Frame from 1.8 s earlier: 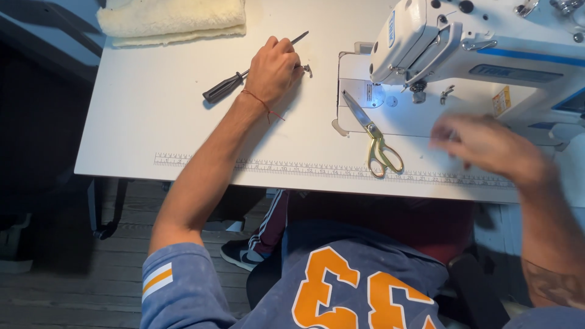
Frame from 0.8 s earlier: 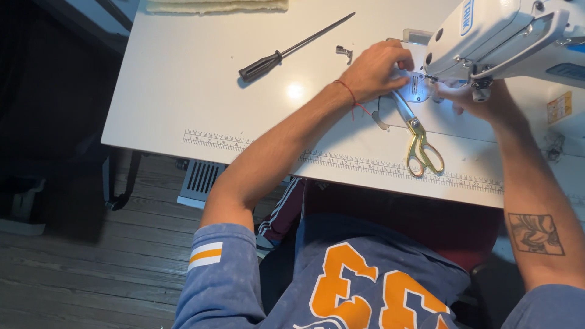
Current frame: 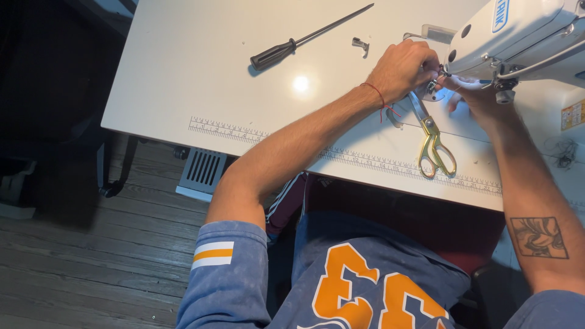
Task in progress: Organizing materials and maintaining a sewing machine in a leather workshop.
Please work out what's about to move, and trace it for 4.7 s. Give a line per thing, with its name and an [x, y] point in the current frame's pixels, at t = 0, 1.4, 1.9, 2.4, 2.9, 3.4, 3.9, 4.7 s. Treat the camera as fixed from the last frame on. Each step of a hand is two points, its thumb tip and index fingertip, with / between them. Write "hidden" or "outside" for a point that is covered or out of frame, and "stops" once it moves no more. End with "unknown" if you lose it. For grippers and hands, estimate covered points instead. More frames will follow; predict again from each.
right hand: [441, 81]/[444, 76] [447, 76]/[460, 55] [442, 78]/[450, 59] stops

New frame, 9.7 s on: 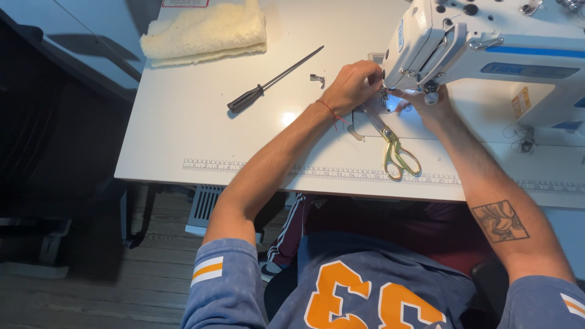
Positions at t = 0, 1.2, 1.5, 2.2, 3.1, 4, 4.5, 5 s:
black-handled screwdriver: [271, 83] [271, 83] [271, 83] [271, 83] [271, 83] [271, 83] [262, 76] [317, 94]
left hand: [382, 83]/[378, 82] [381, 82]/[377, 84] [379, 82]/[376, 83] [379, 84]/[378, 80] [378, 83]/[378, 82] [317, 75]/[313, 64] [252, 91]/[243, 86] [298, 101]/[288, 103]

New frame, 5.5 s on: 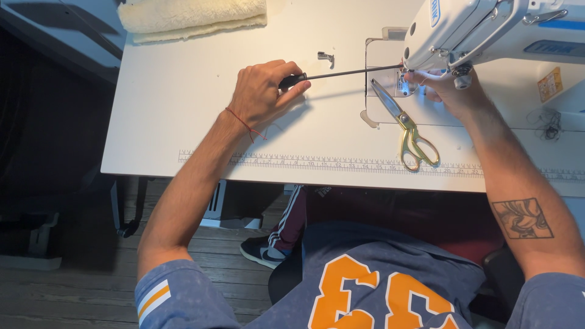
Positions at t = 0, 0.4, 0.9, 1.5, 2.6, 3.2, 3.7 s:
black-handled screwdriver: [329, 75] [328, 73] [328, 73] [329, 73] [334, 74] [320, 74] [271, 49]
left hand: [307, 85]/[297, 84] [306, 85]/[295, 82] [306, 83]/[296, 78] [313, 83]/[291, 84] [318, 80]/[288, 87] [302, 76]/[273, 86] [258, 58]/[236, 74]
right hand: [409, 77]/[415, 66] [409, 78]/[413, 63] [409, 78]/[415, 61] [409, 76]/[411, 60] [409, 80]/[412, 65] [417, 80]/[423, 71] [424, 85]/[437, 88]

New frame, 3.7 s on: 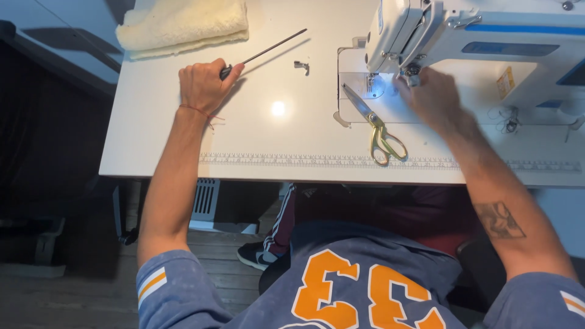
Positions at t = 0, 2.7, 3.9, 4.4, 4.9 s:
black-handled screwdriver: [253, 58] [235, 66] stops
small metal presser foot: [303, 66] [281, 29] hidden hidden hidden
cone of white thread: hidden outside outside outside [82, 123]
left hand: [241, 66]/[221, 81] [292, 20]/[289, 26] outside outside [167, 170]/[108, 118]

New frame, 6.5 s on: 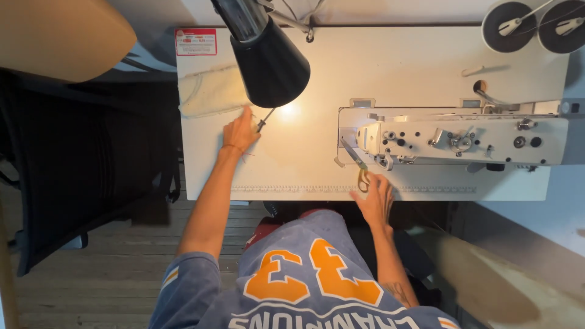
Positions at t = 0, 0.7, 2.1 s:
black-handled screwdriver: [267, 117] [349, 133] [328, 145]
gold-handled scissors: [362, 167] [375, 201] [263, 205]
cone of white thread: [253, 123] [337, 154] [254, 228]
left hand: [262, 139]/[251, 119] [352, 161]/[333, 146] [264, 212]/[245, 212]
right hand: [350, 196]/[370, 175] [363, 212]/[372, 208] outside

